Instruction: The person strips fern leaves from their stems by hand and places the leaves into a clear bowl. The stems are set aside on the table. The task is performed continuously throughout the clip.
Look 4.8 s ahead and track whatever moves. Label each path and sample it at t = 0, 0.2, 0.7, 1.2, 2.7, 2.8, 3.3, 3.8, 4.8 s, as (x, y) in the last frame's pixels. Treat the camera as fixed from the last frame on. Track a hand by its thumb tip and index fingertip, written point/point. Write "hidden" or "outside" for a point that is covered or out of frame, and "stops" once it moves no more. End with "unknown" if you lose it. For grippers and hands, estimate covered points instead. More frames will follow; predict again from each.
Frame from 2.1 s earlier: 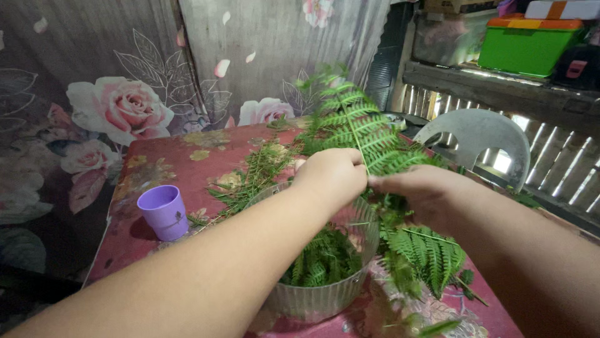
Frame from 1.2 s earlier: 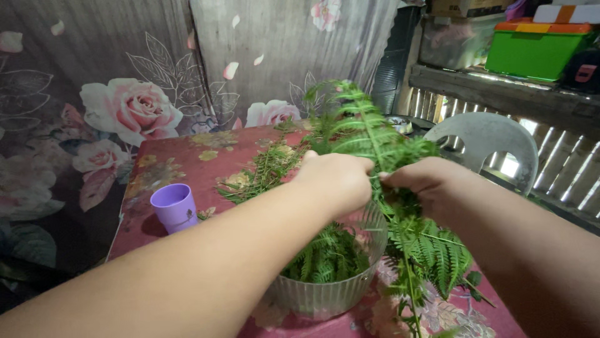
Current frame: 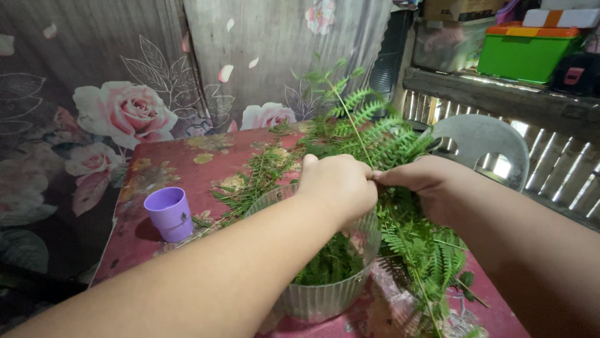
green fern frond: (377, 174) (376, 177) (381, 177) (391, 183) (414, 193) (404, 189) (384, 191) (388, 205) (410, 206)
left hand: (364, 185)/(368, 188) (365, 189)/(367, 191) (368, 179)/(369, 182) (343, 165)/(346, 163) (325, 199)/(329, 200) (318, 212)/(331, 209) (366, 173)/(365, 173) (365, 191)/(369, 188) (310, 202)/(313, 206)
right hand: (384, 174)/(374, 182) (379, 181)/(371, 183) (382, 174)/(378, 180) (393, 181)/(386, 189) (410, 170)/(408, 181) (405, 174)/(398, 186) (377, 186)/(371, 193) (381, 183)/(374, 191) (400, 179)/(399, 191)

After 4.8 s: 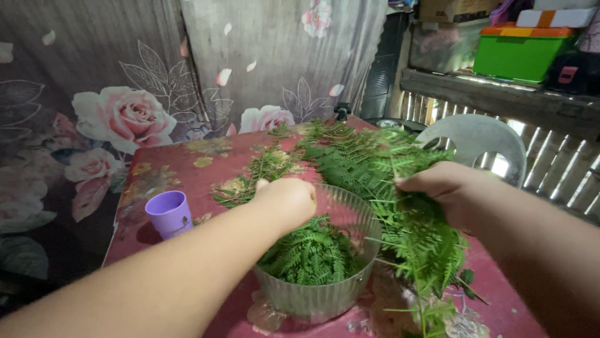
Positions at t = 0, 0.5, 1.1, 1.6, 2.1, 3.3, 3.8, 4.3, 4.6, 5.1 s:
green fern frond: (408, 207) (362, 207) (342, 195) (344, 193) (374, 197) (395, 190) (383, 171) (347, 141) (333, 122) (362, 111)
left hand: (309, 205)/(312, 208) (312, 181)/(317, 178) (322, 167)/(324, 174) (327, 168)/(326, 172) (307, 183)/(309, 184) (307, 185)/(308, 188) (379, 176)/(383, 180) (330, 112)/(336, 116) (323, 94)/(326, 100) (355, 120)/(354, 123)
right hand: (398, 180)/(397, 192) (355, 195)/(356, 205) (337, 168)/(330, 182) (338, 165)/(334, 173) (362, 166)/(362, 169) (372, 168)/(376, 168) (369, 106)/(368, 112) (379, 122)/(370, 135) (350, 168)/(361, 154) (361, 114)/(347, 126)

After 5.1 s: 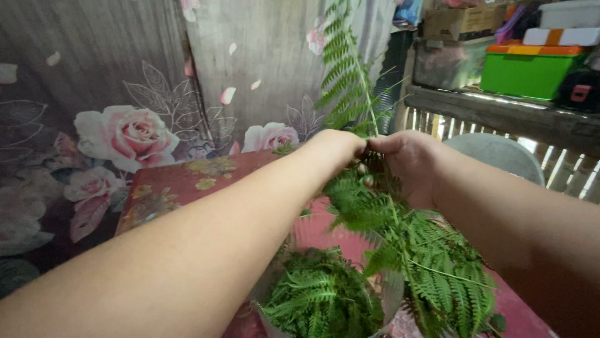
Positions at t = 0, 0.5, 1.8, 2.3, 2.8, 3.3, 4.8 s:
green fern frond: (375, 136) (338, 117) (363, 191) (336, 176) (326, 161) (372, 167) (358, 139)
left hand: (368, 146)/(367, 149) (332, 107)/(341, 109) (351, 202)/(352, 199) (342, 206)/(337, 215) (344, 195)/(338, 201) (309, 229)/(321, 228) (312, 207)/(310, 207)
right hand: (375, 141)/(360, 153) (370, 163)/(364, 160) (368, 203)/(358, 201) (351, 197)/(351, 201) (351, 195)/(345, 191) (383, 177)/(379, 179) (380, 167)/(381, 171)

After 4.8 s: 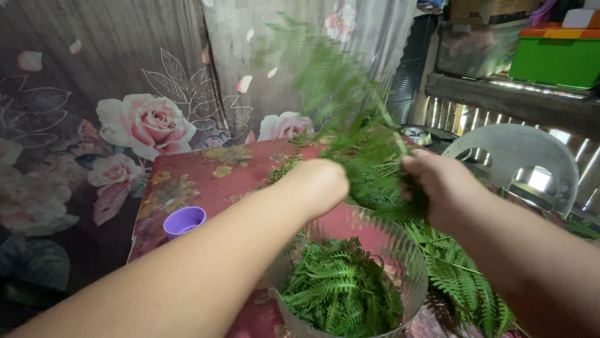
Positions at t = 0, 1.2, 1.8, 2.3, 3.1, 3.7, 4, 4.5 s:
green fern frond: (380, 127) (353, 158) (328, 208) (329, 212) (324, 209) (321, 199) (319, 198) (339, 195)
left hand: (329, 196)/(327, 195) (353, 180)/(355, 177) (363, 230)/(357, 233) (365, 224)/(356, 229) (357, 236)/(358, 237) (354, 229)/(352, 223) (356, 233)/(351, 226) (349, 229)/(339, 240)
right hand: (402, 157)/(402, 161) (374, 193)/(368, 198) (376, 229)/(376, 237) (373, 234)/(367, 231) (368, 235)/(366, 239) (365, 226)/(363, 238) (358, 225)/(359, 238) (362, 222)/(362, 227)

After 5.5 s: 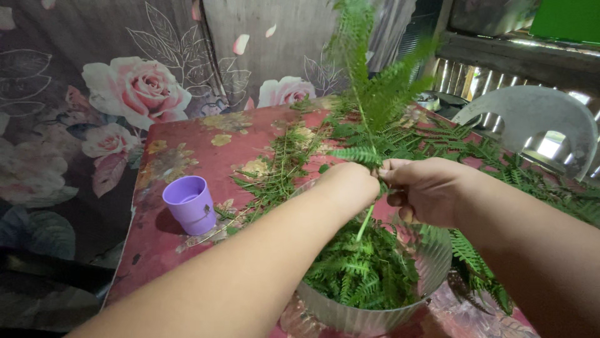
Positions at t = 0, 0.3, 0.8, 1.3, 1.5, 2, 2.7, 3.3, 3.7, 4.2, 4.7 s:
green fern frond: (370, 136) (369, 141) (352, 145) (382, 137) (392, 138) (359, 116) (350, 151) (344, 147) (349, 136) (346, 124) (367, 130)
left hand: (373, 184)/(368, 191) (370, 196)/(365, 197) (369, 192)/(363, 194) (343, 199)/(345, 206) (334, 212)/(335, 214) (370, 168)/(370, 176) (372, 188)/(360, 185) (369, 181)/(365, 186) (361, 173)/(359, 179) (376, 185)/(377, 192) (351, 196)/(356, 204)
right hand: (384, 174)/(382, 175) (380, 174)/(381, 178) (371, 186)/(370, 180) (402, 173)/(399, 175) (402, 178)/(403, 180) (389, 193)/(385, 193) (381, 175)/(373, 178) (387, 178)/(384, 179) (375, 172)/(373, 180) (374, 170)/(375, 174) (390, 166)/(394, 173)

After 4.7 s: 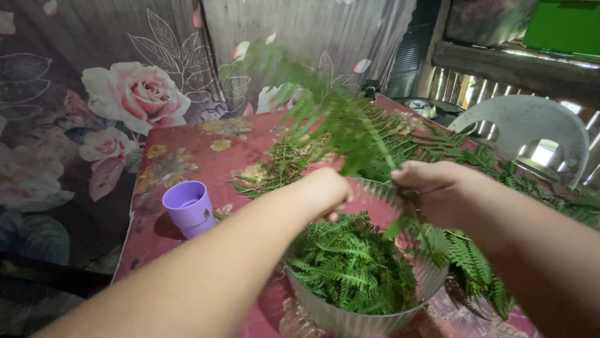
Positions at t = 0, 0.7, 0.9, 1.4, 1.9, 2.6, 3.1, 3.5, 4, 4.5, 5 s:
green fern frond: (366, 136) (366, 131) (360, 134) (364, 136) (363, 136) (365, 143) (396, 145) (370, 142) (369, 154) (374, 140) (370, 143)
left hand: (350, 201)/(355, 209) (369, 145)/(366, 147) (363, 148)/(364, 151) (369, 166)/(361, 165) (373, 166)/(362, 172) (375, 174)/(368, 183) (327, 190)/(324, 197) (374, 159)/(369, 163) (368, 172)/(364, 174) (379, 167)/(362, 162) (368, 183)/(363, 190)
right hand: (388, 172)/(393, 178) (402, 194)/(389, 192) (400, 183)/(392, 184) (378, 178)/(378, 178) (379, 175)/(378, 171) (375, 178)/(378, 176) (402, 170)/(403, 176) (392, 186)/(389, 188) (381, 177)/(382, 179) (385, 170)/(385, 165) (379, 177)/(381, 170)

